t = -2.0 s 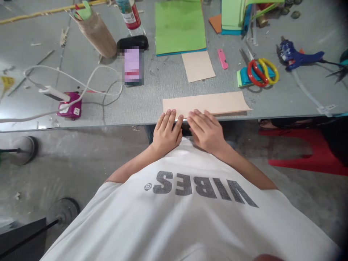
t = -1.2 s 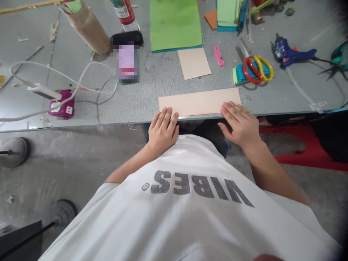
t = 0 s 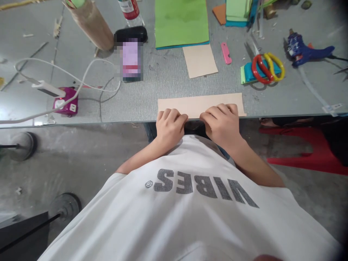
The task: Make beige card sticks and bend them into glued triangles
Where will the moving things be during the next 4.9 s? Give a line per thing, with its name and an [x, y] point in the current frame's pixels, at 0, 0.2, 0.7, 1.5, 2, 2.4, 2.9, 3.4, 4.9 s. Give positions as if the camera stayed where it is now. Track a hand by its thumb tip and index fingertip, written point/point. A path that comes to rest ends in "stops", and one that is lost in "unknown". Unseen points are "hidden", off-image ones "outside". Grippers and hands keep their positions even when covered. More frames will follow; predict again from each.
left hand: [184, 117]/[185, 120] [178, 113]/[180, 118] [162, 113]/[163, 116] [160, 116]/[165, 115] [189, 130]/[197, 116] [191, 131]/[196, 114] [189, 129]/[194, 114] [178, 124]/[178, 112] [170, 110]/[175, 107]
right hand: [204, 116]/[201, 121] [203, 114]/[201, 120] [213, 107]/[213, 112] [217, 108]/[214, 110] [219, 108]/[218, 113] [214, 110]/[214, 112] [202, 127]/[201, 114] [222, 119]/[222, 112] [228, 110]/[229, 113]

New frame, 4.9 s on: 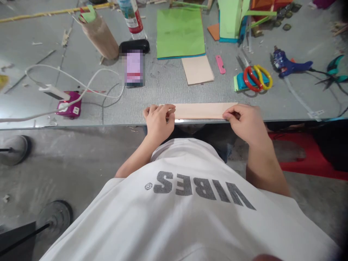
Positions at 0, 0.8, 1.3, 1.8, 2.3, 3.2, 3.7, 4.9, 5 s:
left hand: [170, 114]/[174, 111] [168, 123]/[179, 118] [178, 131]/[178, 116] [179, 130]/[180, 116] [182, 126]/[180, 117] [169, 113]/[169, 116] [165, 115]/[170, 115] [181, 126]/[182, 116] [179, 124]/[183, 117]
right hand: [224, 115]/[224, 118] [227, 114]/[228, 110] [180, 133]/[177, 122] [187, 131]/[186, 117] [221, 123]/[221, 114] [227, 115]/[225, 119] [219, 115]/[212, 115] [219, 128]/[223, 114] [224, 126]/[226, 114]

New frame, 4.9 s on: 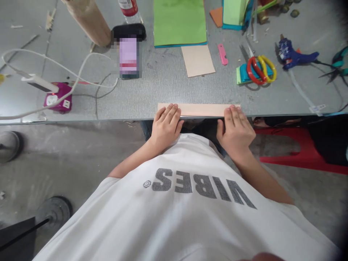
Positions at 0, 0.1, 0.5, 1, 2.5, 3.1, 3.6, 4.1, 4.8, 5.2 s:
long beige card strip: [200, 109] [200, 110] [200, 109] [199, 110] [191, 105] [191, 107] [191, 107] [196, 107] stops
left hand: [180, 121]/[182, 110] [178, 119]/[182, 111] [176, 118]/[182, 114] [178, 117]/[182, 114] [185, 121]/[186, 110] [185, 122]/[186, 109] [174, 123]/[175, 108] [174, 121]/[173, 105] [175, 115]/[178, 118] [175, 111]/[174, 116]
right hand: [219, 122]/[223, 108] [224, 120]/[227, 109] [216, 116]/[214, 115] [218, 116]/[215, 115] [188, 114]/[183, 110] [202, 119]/[201, 109] [213, 120]/[214, 111] [206, 115]/[201, 114] [211, 114]/[207, 117] [213, 111]/[209, 116]

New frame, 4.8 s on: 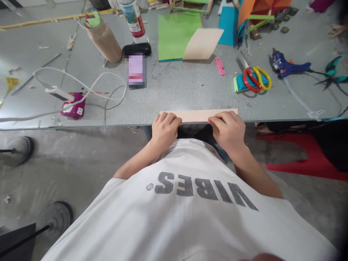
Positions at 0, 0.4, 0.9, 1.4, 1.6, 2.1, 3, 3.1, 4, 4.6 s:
left hand: [177, 121]/[180, 124] [177, 118]/[176, 122] [173, 115]/[170, 118] [171, 114]/[173, 116] [172, 114]/[174, 116] [189, 130]/[191, 117] [173, 127]/[173, 115] [171, 125]/[173, 117] [166, 115]/[164, 118] [166, 113]/[164, 117]
right hand: [211, 120]/[207, 123] [213, 117]/[210, 122] [213, 114]/[210, 116] [204, 122]/[194, 115] [193, 125]/[188, 115] [192, 126]/[189, 115] [222, 123]/[221, 117] [224, 121]/[222, 121] [226, 112]/[234, 114] [229, 111]/[233, 114]

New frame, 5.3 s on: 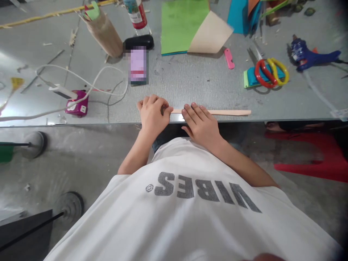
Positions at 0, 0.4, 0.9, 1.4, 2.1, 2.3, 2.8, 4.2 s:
long beige card strip: [207, 112] [208, 113] [203, 112] [198, 126] [191, 112] [205, 89] [204, 74] [203, 70]
red and yellow handled scissors: [268, 69] [268, 69] [268, 69] [268, 69] [268, 69] [268, 69] [268, 69] [265, 56]
left hand: [168, 109]/[167, 111] [185, 127]/[184, 113] [179, 125]/[177, 110] [164, 124]/[159, 126] [190, 125]/[184, 126] [208, 101]/[201, 104] [204, 77]/[200, 89] [200, 70]/[196, 87]
right hand: [182, 127]/[176, 110] [187, 125]/[179, 110] [222, 127]/[225, 111] [226, 125]/[228, 125] [221, 87]/[231, 73] [226, 50]/[237, 39] [219, 43]/[225, 44] [259, 88]/[256, 93]

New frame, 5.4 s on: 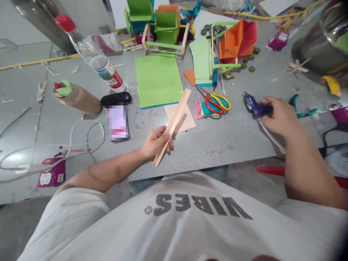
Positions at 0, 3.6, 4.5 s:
blue hot glue gun: [257, 108] [209, 112] [203, 118]
left hand: [175, 133]/[173, 135] [166, 138]/[167, 133] [166, 138]/[168, 133]
right hand: [263, 112]/[263, 98] [198, 119]/[203, 122] [194, 134]/[211, 126]

